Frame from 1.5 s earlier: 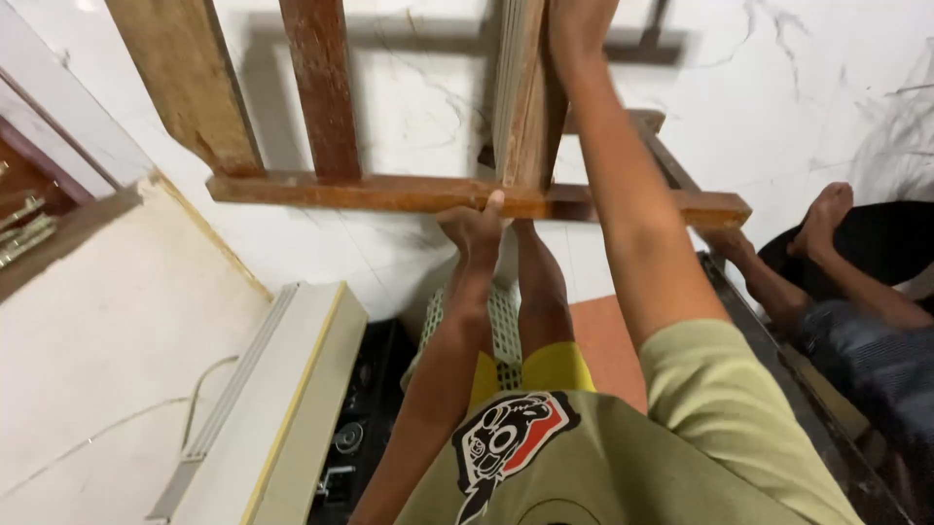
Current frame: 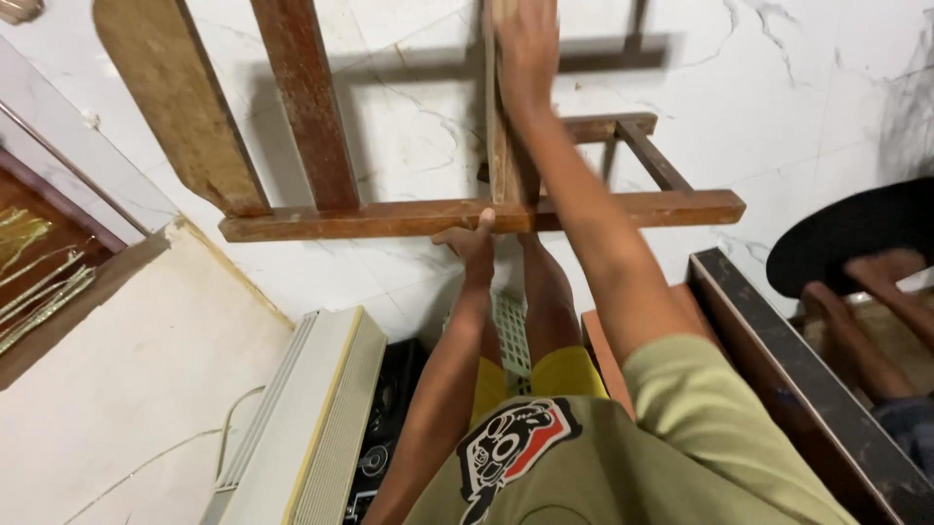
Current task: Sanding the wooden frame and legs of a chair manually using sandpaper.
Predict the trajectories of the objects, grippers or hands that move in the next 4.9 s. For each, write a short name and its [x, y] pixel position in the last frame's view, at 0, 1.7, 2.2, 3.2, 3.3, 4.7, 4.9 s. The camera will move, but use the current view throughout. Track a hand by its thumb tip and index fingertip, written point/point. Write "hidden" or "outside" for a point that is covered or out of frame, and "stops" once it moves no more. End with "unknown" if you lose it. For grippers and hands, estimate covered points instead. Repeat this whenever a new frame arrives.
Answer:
small piece of sandpaper: hidden hidden [551, 35] hidden hidden [516, 192] [517, 186]
left hand: [487, 208]/[445, 219] [502, 212]/[438, 233] [489, 209]/[424, 238] [492, 207]/[440, 217] [492, 209]/[430, 229] [496, 207]/[445, 243] [496, 203]/[453, 240]

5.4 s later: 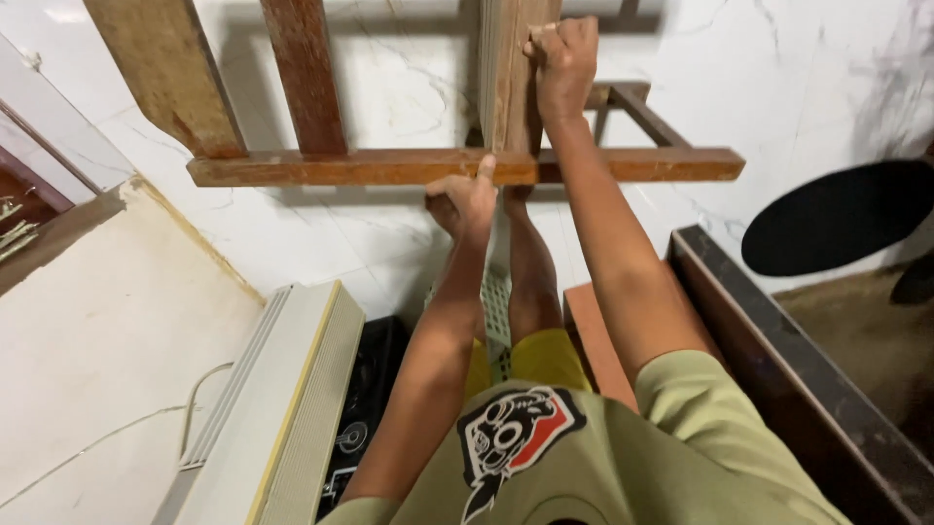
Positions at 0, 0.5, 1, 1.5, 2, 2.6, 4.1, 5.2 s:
wooden chair: [505, 66] [514, 76] [516, 64] [511, 58] [512, 67] [511, 53] [504, 67] [494, 82]
small piece of sandpaper: [540, 35] [558, 94] [556, 86] [548, 91] [556, 31] [555, 20] outside [513, 50]
right hand: [547, 55]/[542, 72] [549, 91]/[561, 99] [556, 90]/[549, 98] [553, 94]/[545, 100] [553, 39]/[561, 44] [543, 21]/[553, 33] [520, 38]/[524, 34] [499, 50]/[494, 51]

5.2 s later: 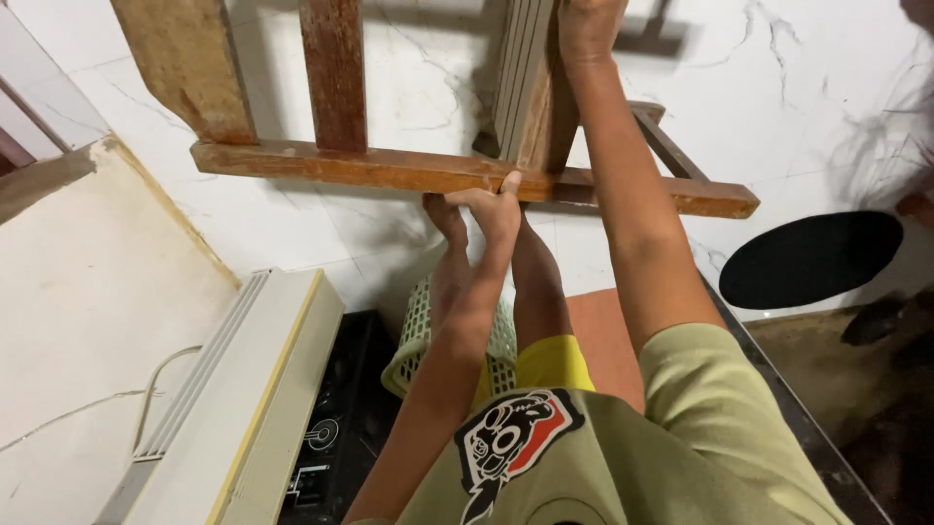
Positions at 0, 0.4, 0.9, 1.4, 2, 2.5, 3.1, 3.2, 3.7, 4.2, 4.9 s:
wooden chair: [531, 76] [533, 62] [546, 67] [539, 73] [538, 62] [543, 59] [537, 64] [547, 49] [543, 49] [543, 27] [492, 36]
small piece of sandpaper: [561, 46] [552, 67] [537, 133] [567, 28] hidden hidden [570, 3] [570, 8] [574, 44] [582, 99] hidden
left hand: [513, 167]/[445, 184] [518, 163]/[457, 181] [515, 163]/[461, 177] [515, 165]/[450, 185] [507, 172]/[434, 180] [515, 168]/[431, 185] [513, 169]/[446, 192] [513, 167]/[445, 189] [515, 165]/[452, 182] [236, 144]/[236, 162] [251, 114]/[215, 114]
right hand: [550, 44]/[542, 44] [563, 65]/[562, 70] [533, 130]/[541, 135] [566, 66]/[574, 72] [564, 52]/[566, 55] [562, 53]/[556, 58] [560, 61]/[562, 68] [546, 94]/[550, 103] [578, 54]/[577, 63] [585, 91]/[596, 81] [337, 138]/[329, 122]

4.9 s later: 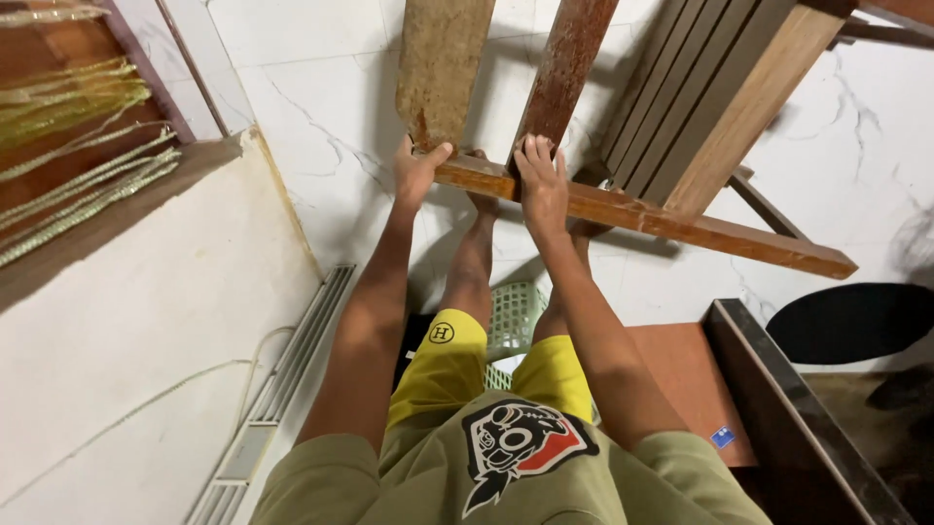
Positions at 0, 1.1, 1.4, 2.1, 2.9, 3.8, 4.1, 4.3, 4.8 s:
wooden chair: [686, 109] [692, 94] [645, 57] [672, 82] [674, 84] [637, 90] [639, 92] [647, 92] [647, 100]
small piece of sandpaper: hidden hidden hidden [616, 82] [513, 149] [510, 151] [506, 156] [525, 73] [501, 155]
left hand: [458, 139]/[409, 131] [438, 150]/[408, 134] [448, 126]/[425, 114] [424, 130]/[390, 140] [487, 161]/[467, 169] [481, 155]/[445, 146] [481, 161]/[461, 153] [485, 165]/[463, 159] [484, 164]/[458, 151]
right hand: [520, 167]/[517, 153] [570, 108]/[577, 97] [540, 73]/[542, 64] [598, 93]/[596, 90] [533, 142]/[535, 143] [518, 144]/[520, 148] [529, 149]/[533, 161] [539, 88]/[550, 85] [505, 153]/[507, 152]

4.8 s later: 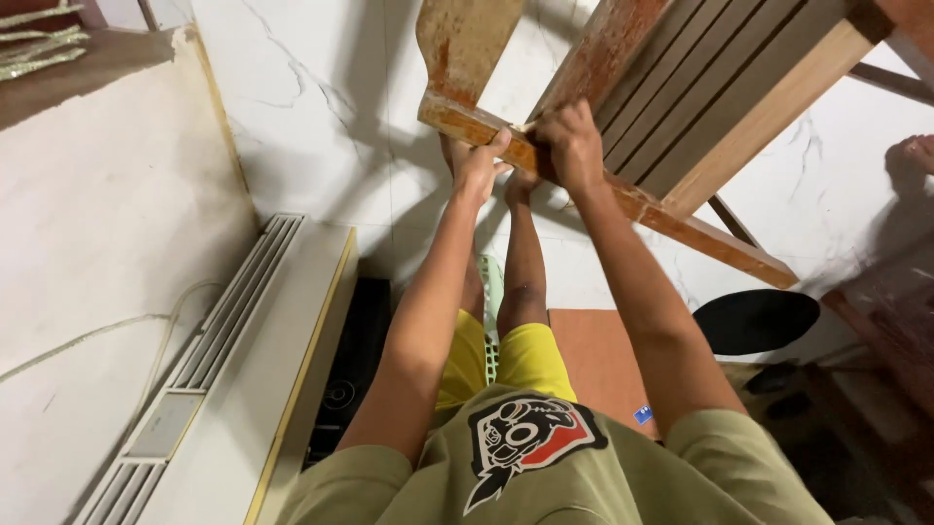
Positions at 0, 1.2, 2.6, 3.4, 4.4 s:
wooden chair: [700, 95] [696, 97] [681, 124] [684, 125] [687, 119]
left hand: [509, 133]/[474, 113] [509, 118]/[497, 115] [498, 132]/[459, 119] [502, 127]/[466, 120] [498, 140]/[476, 133]
right hand: [536, 125]/[540, 124] [549, 97]/[554, 94] [553, 120]/[559, 136] [586, 113]/[588, 111] unknown

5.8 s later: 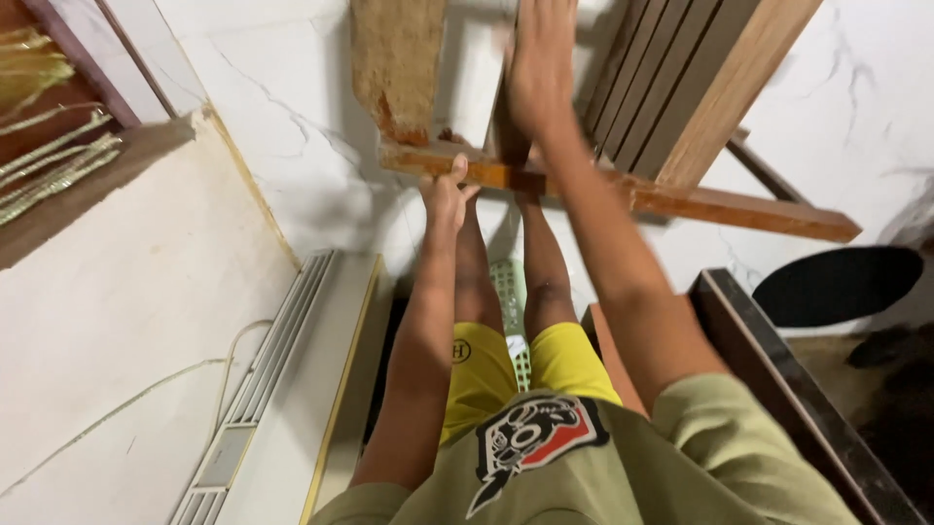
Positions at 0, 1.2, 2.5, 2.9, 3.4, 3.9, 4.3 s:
wooden chair: [664, 88] [673, 71] [682, 58] [680, 46] [679, 53] [681, 60] [679, 72]
small piece of sandpaper: hidden [504, 105] outside outside outside outside [543, 16]
left hand: [463, 158]/[453, 152] [466, 153]/[439, 167] [447, 158]/[430, 161] [453, 161]/[451, 158] [458, 161]/[447, 149] [473, 153]/[457, 143] [472, 150]/[455, 139]

